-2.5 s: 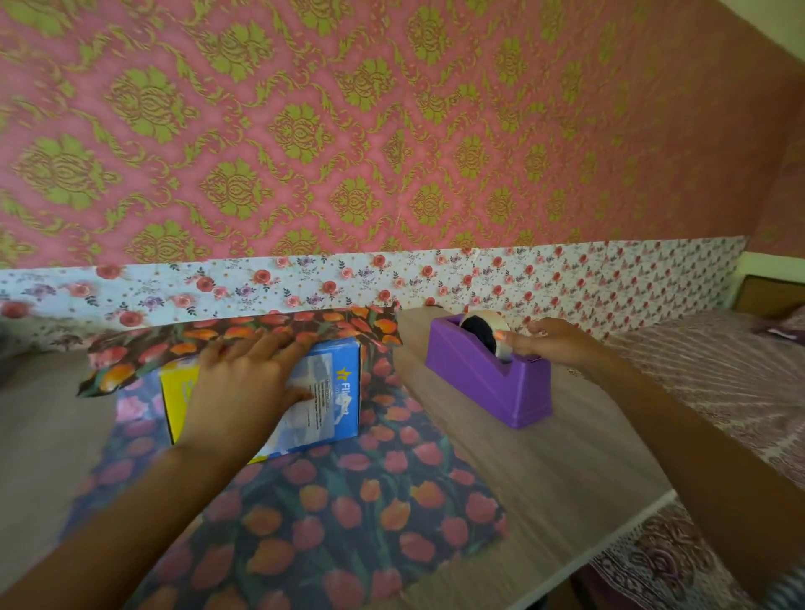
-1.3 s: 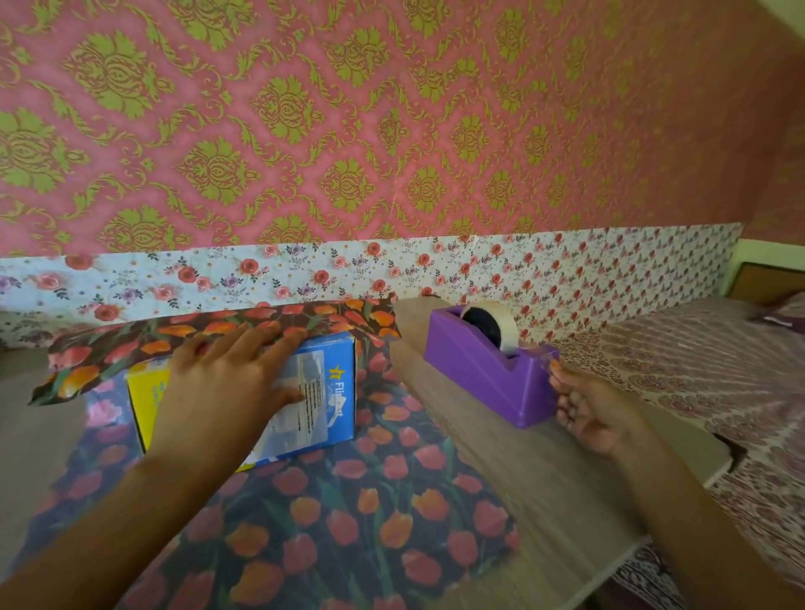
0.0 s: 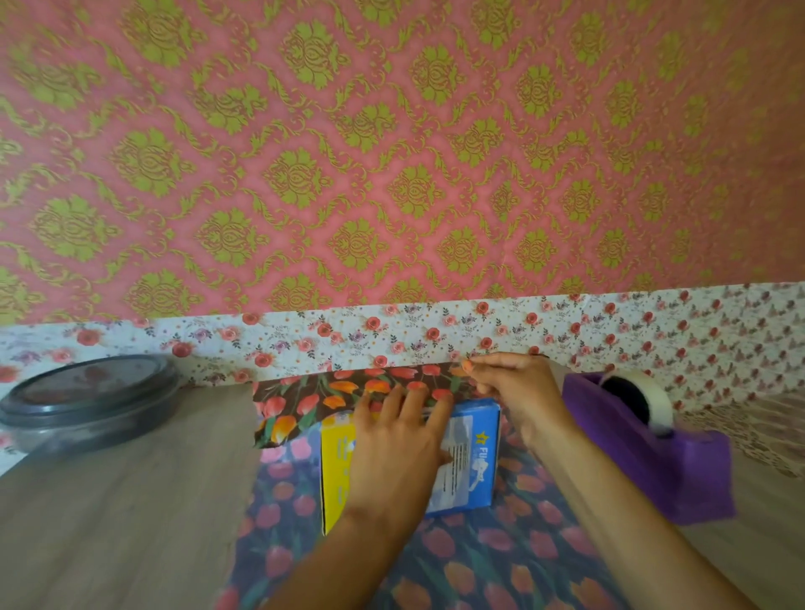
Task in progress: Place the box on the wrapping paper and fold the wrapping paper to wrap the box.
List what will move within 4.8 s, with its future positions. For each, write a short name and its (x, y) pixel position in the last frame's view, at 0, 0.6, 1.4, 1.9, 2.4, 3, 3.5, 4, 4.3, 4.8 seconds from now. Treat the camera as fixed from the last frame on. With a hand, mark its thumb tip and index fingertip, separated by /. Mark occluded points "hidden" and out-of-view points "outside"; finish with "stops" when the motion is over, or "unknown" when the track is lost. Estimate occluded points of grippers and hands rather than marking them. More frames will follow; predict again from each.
tulip-print wrapping paper: (421, 528) (429, 536) (429, 536) (432, 541) (441, 543) (443, 537) (439, 545) (436, 547) (430, 542) (423, 544)
left hand: (441, 491)/(428, 415) (435, 483)/(427, 409) (441, 479)/(425, 382) (399, 488)/(387, 418) (411, 457)/(382, 408) (410, 455)/(381, 402) (410, 463)/(390, 373) (393, 467)/(375, 402) (403, 474)/(385, 414) (408, 448)/(366, 415)
right hand: (460, 367)/(463, 364) (451, 388)/(472, 386) (460, 444)/(461, 387) (490, 431)/(487, 388) (679, 402)/(693, 436) (717, 458)/(728, 443) (701, 460)/(714, 466) (659, 440)/(671, 449) (441, 357)/(448, 366) (396, 391)/(403, 388)

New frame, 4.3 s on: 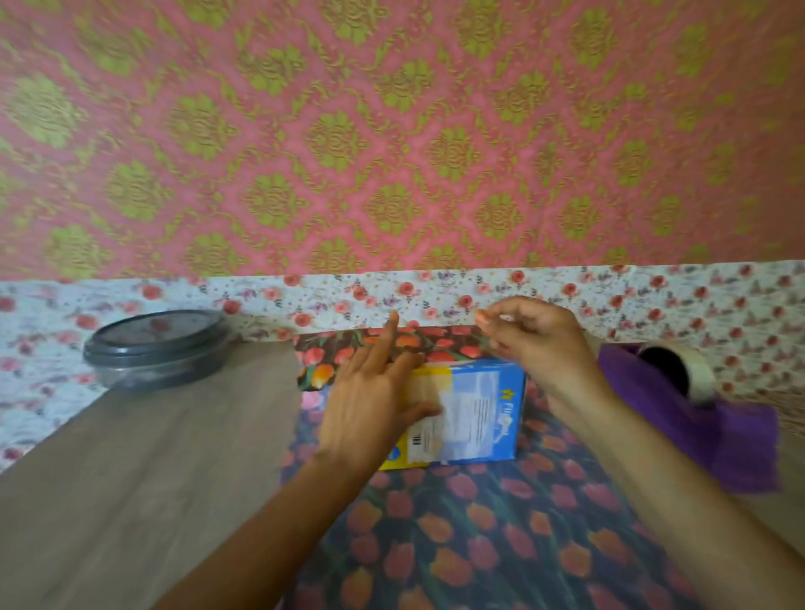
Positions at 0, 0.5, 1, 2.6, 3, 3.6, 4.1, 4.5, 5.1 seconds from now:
tulip-print wrapping paper: (453, 484) (447, 483) (446, 483) hidden (461, 484) (472, 484) (447, 485) (435, 485) (447, 484)
left hand: (430, 423)/(415, 368) (435, 398)/(396, 367) (435, 401)/(394, 368) unknown
right hand: (470, 313)/(477, 321) (426, 346)/(433, 344) (439, 360)/(492, 350) (718, 393)/(736, 395) (762, 402)/(776, 395) (753, 441)/(757, 445) (411, 295)/(413, 302) (369, 348)/(369, 349) (395, 358)/(447, 340)

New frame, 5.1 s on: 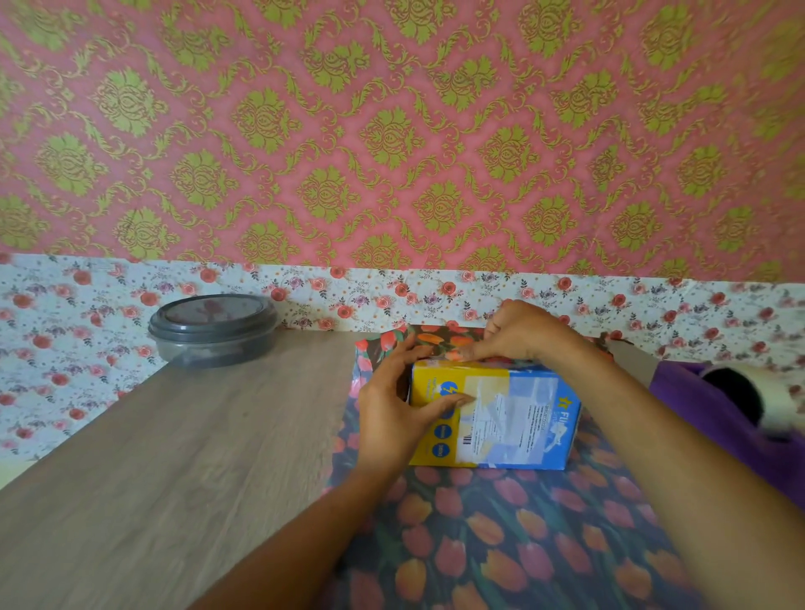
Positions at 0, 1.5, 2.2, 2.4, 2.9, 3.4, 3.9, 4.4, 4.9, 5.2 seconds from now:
blue and yellow cardboard box: (492, 415) (491, 406) (471, 415) (420, 380) (409, 375) (403, 381) hidden hidden hidden hidden
tulip-print wrapping paper: (493, 488) (444, 462) (432, 446) (416, 443) (461, 444) (483, 448) (507, 474) (506, 475) (488, 473) (483, 463)
left hand: (469, 395)/(432, 348) (326, 394)/(281, 376) (368, 344)/(352, 352) (423, 323)/(412, 324) (466, 361)/(477, 339) (473, 365)/(487, 356) (512, 512)/(521, 391) (505, 498)/(519, 369) (486, 393)/(434, 352) (255, 354)/(243, 344)
right hand: (444, 357)/(500, 344) (513, 324)/(560, 347) (506, 351)/(474, 352) (480, 360)/(463, 364) (520, 317)/(481, 284) (566, 340)/(572, 340) (624, 380)/(567, 378) (602, 501)/(546, 362) (583, 486)/(540, 362) (579, 483)/(539, 363)

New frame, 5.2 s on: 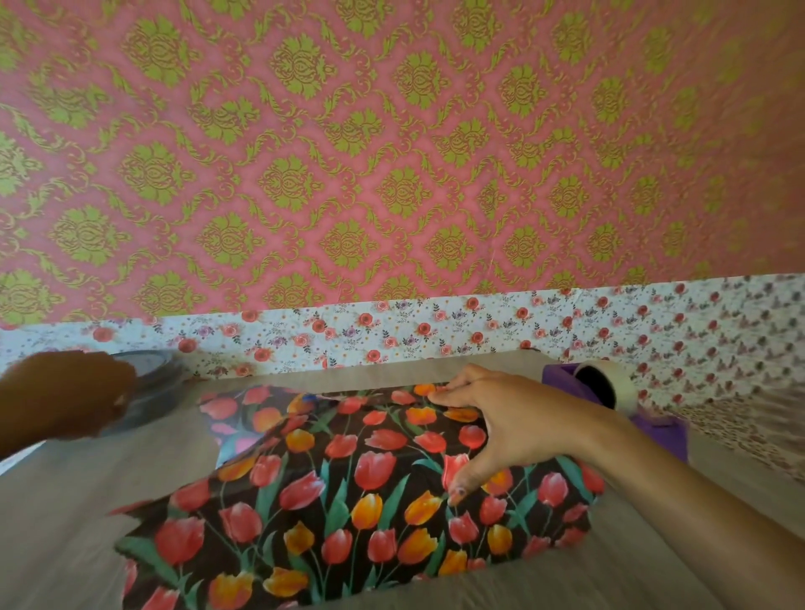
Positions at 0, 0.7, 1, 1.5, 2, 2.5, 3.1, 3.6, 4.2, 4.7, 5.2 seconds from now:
tulip-print wrapping paper: (365, 491) (383, 479) (384, 468) (371, 473) (369, 477) (364, 480) (378, 453) (379, 457) (369, 450) (367, 442) (365, 443)
left hand: (146, 414)/(134, 405) (414, 512)/(415, 378) (414, 507)/(417, 375) (418, 508)/(416, 375) (415, 512)/(415, 378) (417, 513)/(415, 377) (422, 465)/(412, 428) (425, 449)/(421, 406) (421, 452)/(418, 400) (401, 475)/(406, 396) (396, 513)/(404, 402)
right hand: (446, 493)/(418, 385) (441, 485)/(417, 378) (535, 347)/(551, 319) (623, 378)/(644, 390) (660, 390)/(665, 388) (670, 455)/(672, 452) (512, 346)/(511, 346) (466, 377)/(498, 362) (476, 402)/(459, 373) (631, 390)/(645, 405) (681, 437)/(702, 435)

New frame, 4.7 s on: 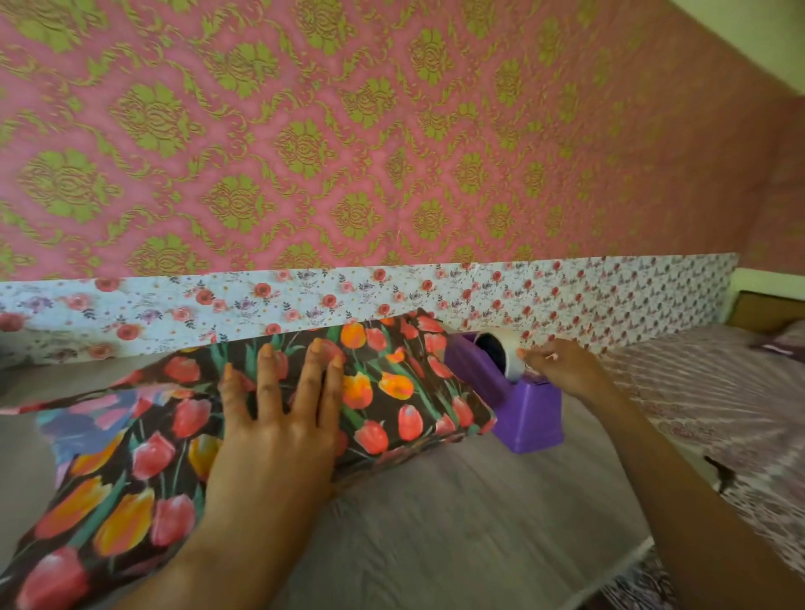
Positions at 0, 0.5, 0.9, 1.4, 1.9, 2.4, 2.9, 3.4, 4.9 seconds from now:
tulip-print wrapping paper: (258, 421) (256, 423) (256, 428) (256, 437) (248, 431) (255, 431) (257, 431) (256, 429) (267, 439)
left hand: (298, 453)/(304, 369) (294, 493)/(302, 374) (291, 491)/(300, 371) (324, 446)/(316, 378) (330, 442)/(272, 324) (301, 507)/(237, 400) (282, 493)/(236, 397) (293, 498)/(236, 398) (286, 460)/(226, 402)
right hand: (519, 352)/(529, 364) (556, 390)/(571, 387) (542, 407)/(543, 406) (409, 289)/(408, 295) (329, 279)/(328, 293) (303, 328)/(306, 338) (389, 355)/(406, 345) (346, 344)/(335, 318) (522, 358)/(534, 389)

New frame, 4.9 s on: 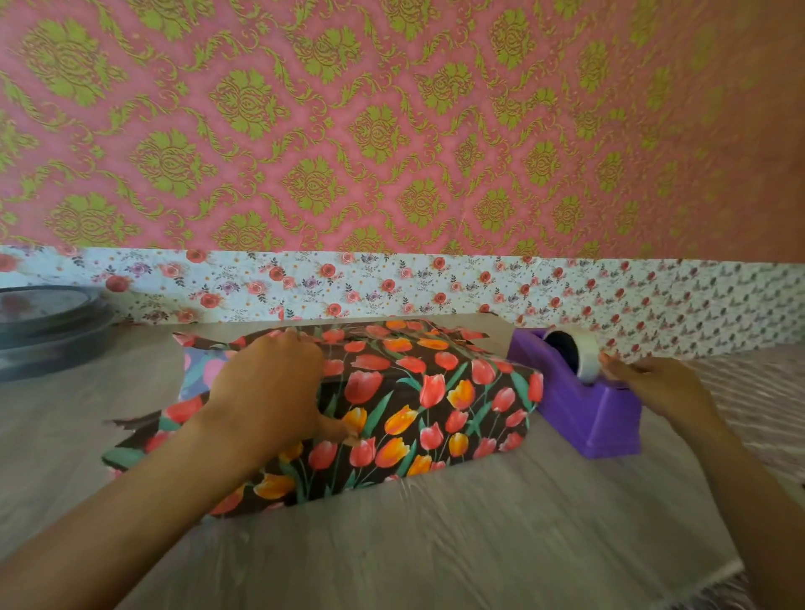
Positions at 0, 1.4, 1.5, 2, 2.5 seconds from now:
tulip-print wrapping paper: (346, 409) (339, 402) (342, 401) (381, 398) (374, 394)
left hand: (365, 430)/(309, 370) (378, 433)/(311, 315) (378, 452)/(297, 336) (362, 497)/(309, 397) (372, 449)/(325, 372)
right hand: (597, 358)/(608, 391) (634, 416)/(643, 413) (602, 381)/(608, 375) (383, 321)/(381, 329) (367, 332)/(393, 292)

